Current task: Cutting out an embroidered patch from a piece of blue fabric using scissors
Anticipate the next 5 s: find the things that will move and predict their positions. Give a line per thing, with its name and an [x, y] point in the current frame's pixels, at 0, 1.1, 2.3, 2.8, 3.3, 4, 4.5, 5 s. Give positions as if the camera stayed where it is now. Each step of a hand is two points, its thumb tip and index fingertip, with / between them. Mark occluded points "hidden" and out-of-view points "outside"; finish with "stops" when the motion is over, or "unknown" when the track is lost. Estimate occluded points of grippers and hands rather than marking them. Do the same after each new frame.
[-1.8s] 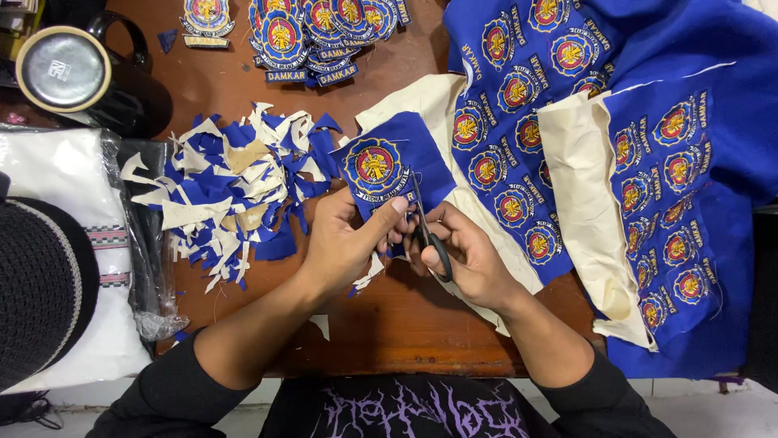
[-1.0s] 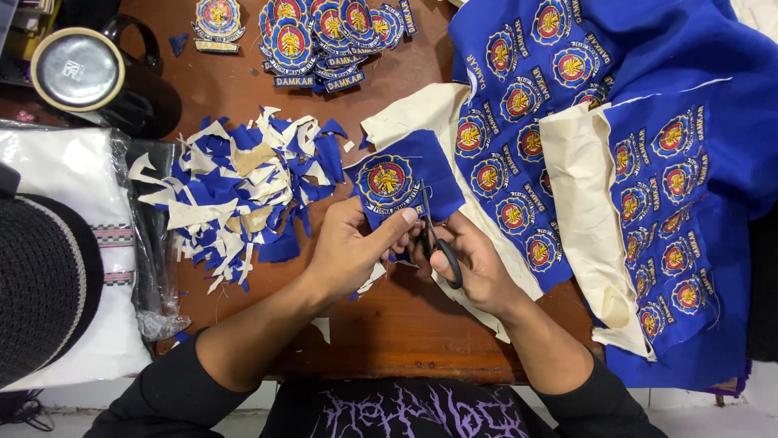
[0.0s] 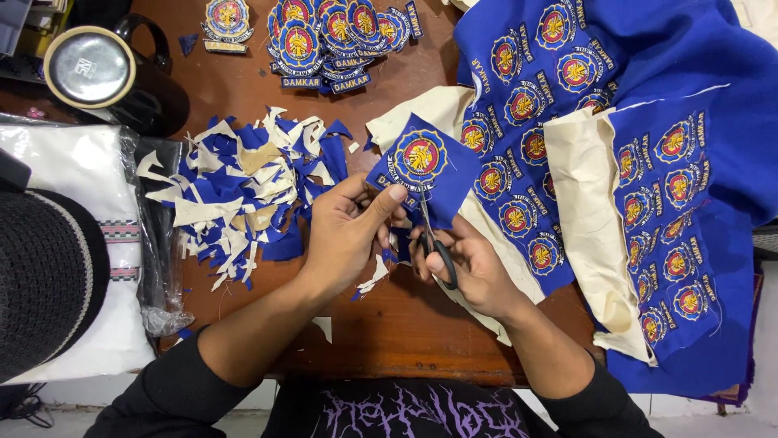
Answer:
blue fabric piece with embroidered patch: [423, 167] [406, 155] [428, 186] [430, 177] [429, 173] [429, 177] stops
left hand: [400, 189]/[399, 197] [390, 167]/[383, 182] [411, 196]/[409, 197] [410, 193]/[414, 188] [405, 200]/[414, 178] [406, 204]/[416, 177] stops
right hand: [428, 259]/[415, 232] [430, 266]/[424, 243] [436, 268]/[434, 243] [446, 269]/[423, 240] [445, 270]/[424, 239] [446, 274]/[422, 246] [444, 278]/[420, 250] [444, 280]/[420, 251]

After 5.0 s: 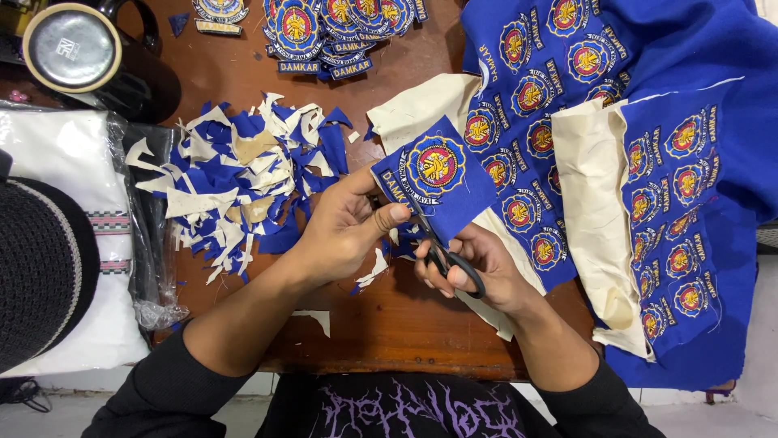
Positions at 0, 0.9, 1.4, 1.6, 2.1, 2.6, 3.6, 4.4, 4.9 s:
blue fabric piece with embroidered patch: [435, 175] [437, 182] [439, 181] [437, 176] [439, 173] [443, 173] [451, 178] stops
left hand: [412, 204]/[424, 171] [412, 207]/[424, 181] [412, 207]/[423, 176] [414, 200]/[423, 181] [411, 189]/[407, 188] [409, 184]/[403, 178] [418, 192]/[414, 191] stops
right hand: [447, 278]/[422, 247] [448, 280]/[432, 254] [447, 278]/[428, 253] [439, 277]/[434, 246] [436, 267]/[426, 238] [418, 260]/[425, 239] [428, 259]/[417, 241] [434, 260]/[413, 231] [434, 261]/[412, 231]

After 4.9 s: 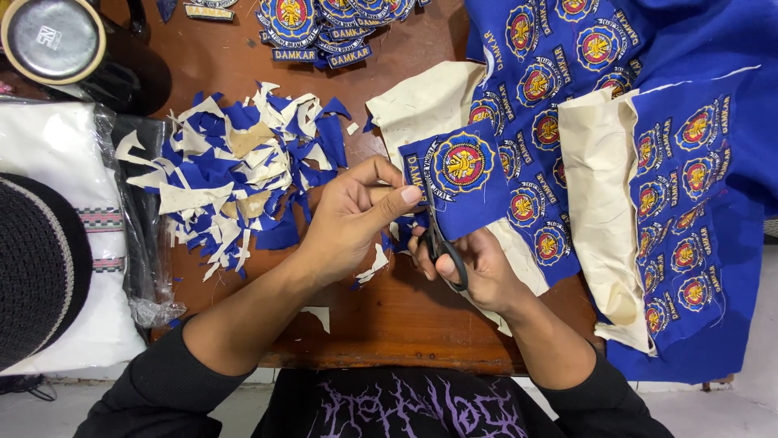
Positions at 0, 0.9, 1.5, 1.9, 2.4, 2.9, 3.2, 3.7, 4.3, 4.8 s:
blue fabric piece with embroidered patch: [456, 178] [456, 179] [457, 179] [459, 180] [458, 181] [457, 181] [457, 181] [443, 163] [442, 165] [443, 175]
black-handled scissors: [438, 241] [440, 244] [438, 243] [443, 245] [441, 245] [439, 244] [438, 243] [433, 230] [461, 242] [457, 250]
left hand: [418, 194]/[412, 192] [417, 198]/[410, 195] [421, 196]/[412, 196] [421, 202]/[412, 202] [424, 203]/[413, 203] [426, 202]/[414, 202] [424, 202]/[412, 199] [402, 166]/[399, 170] [418, 200]/[395, 201] [435, 225]/[410, 225]
right hand: [436, 261]/[414, 229] [439, 264]/[413, 231] [438, 265]/[412, 232] [442, 268]/[413, 232] [439, 267]/[413, 233] [436, 267]/[410, 236] [431, 267]/[412, 237] [421, 251]/[442, 205] [458, 258]/[462, 230] [458, 275]/[450, 239]

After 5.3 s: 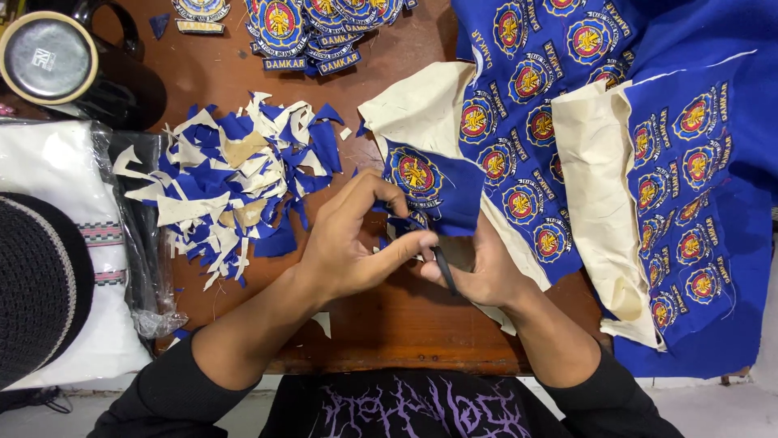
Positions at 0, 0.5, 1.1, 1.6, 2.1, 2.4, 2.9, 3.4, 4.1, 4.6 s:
blue fabric piece with embroidered patch: [432, 189] [429, 193] [425, 177] [420, 170] [417, 168] [416, 171] [412, 176] [406, 184] [397, 193] [395, 196]
black-handled scissors: [436, 252] [437, 249] [445, 233] [444, 241] [444, 240] [441, 241] [438, 241] [436, 246] stops
left hand: [429, 234]/[403, 212] [412, 215]/[405, 210] [425, 202]/[410, 185] [424, 205]/[419, 196] [426, 207]/[421, 198] [426, 207]/[420, 198] [424, 214]/[419, 209] [422, 220]/[417, 208] [421, 222]/[418, 217] [422, 219]/[419, 228]
right hand: [426, 274]/[432, 225] [421, 273]/[427, 219] [442, 255]/[446, 226] [434, 261]/[435, 216] [436, 266]/[448, 232] [430, 267]/[458, 238] [432, 272]/[449, 239] [434, 275]/[444, 244] stops

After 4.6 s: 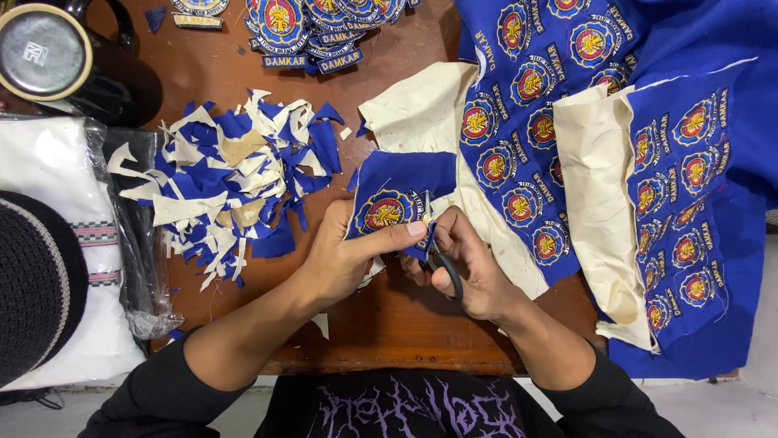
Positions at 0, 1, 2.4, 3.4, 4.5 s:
blue fabric piece with embroidered patch: [399, 201] [397, 197] [393, 205] [389, 212] [385, 211]
left hand: [426, 225]/[423, 233] [423, 223]/[422, 233] [404, 216]/[399, 236] [402, 220]/[399, 242] [401, 215]/[402, 231]

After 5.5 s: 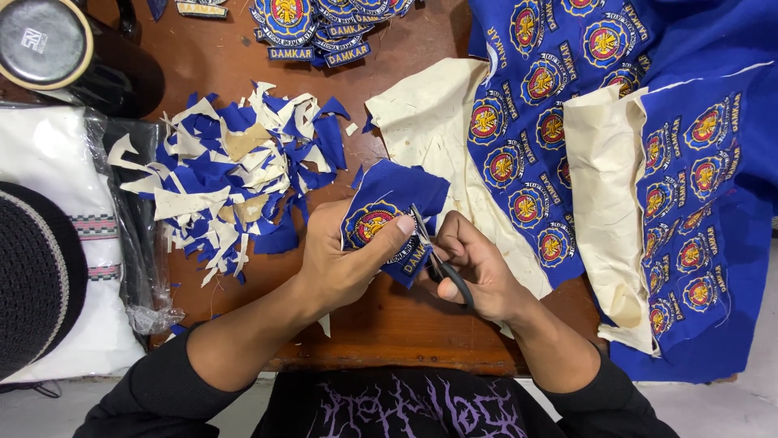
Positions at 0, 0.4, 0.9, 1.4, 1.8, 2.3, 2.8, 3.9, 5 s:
blue fabric piece with embroidered patch: [391, 217] [401, 219] [400, 219] [395, 218] [411, 205] [411, 199] [412, 192] [394, 212] [396, 208]
black-handled scissors: [435, 259] [442, 258] [439, 258] [436, 257] [450, 252] [449, 252] [449, 246] [438, 256] [437, 254]
left hand: [416, 223]/[414, 239] [411, 224]/[409, 239] [409, 224]/[409, 239] [426, 226]/[426, 240] [404, 210]/[411, 203] [410, 214]/[413, 194] [403, 204]/[414, 185] [412, 218]/[410, 223] [408, 214]/[403, 213]
right hand: [441, 286]/[458, 255] [447, 284]/[459, 251] [442, 285]/[458, 255] [440, 285]/[460, 254] [450, 278]/[471, 252] [443, 275]/[469, 252] [448, 269]/[468, 246] [443, 285]/[453, 258] [439, 278]/[455, 255]

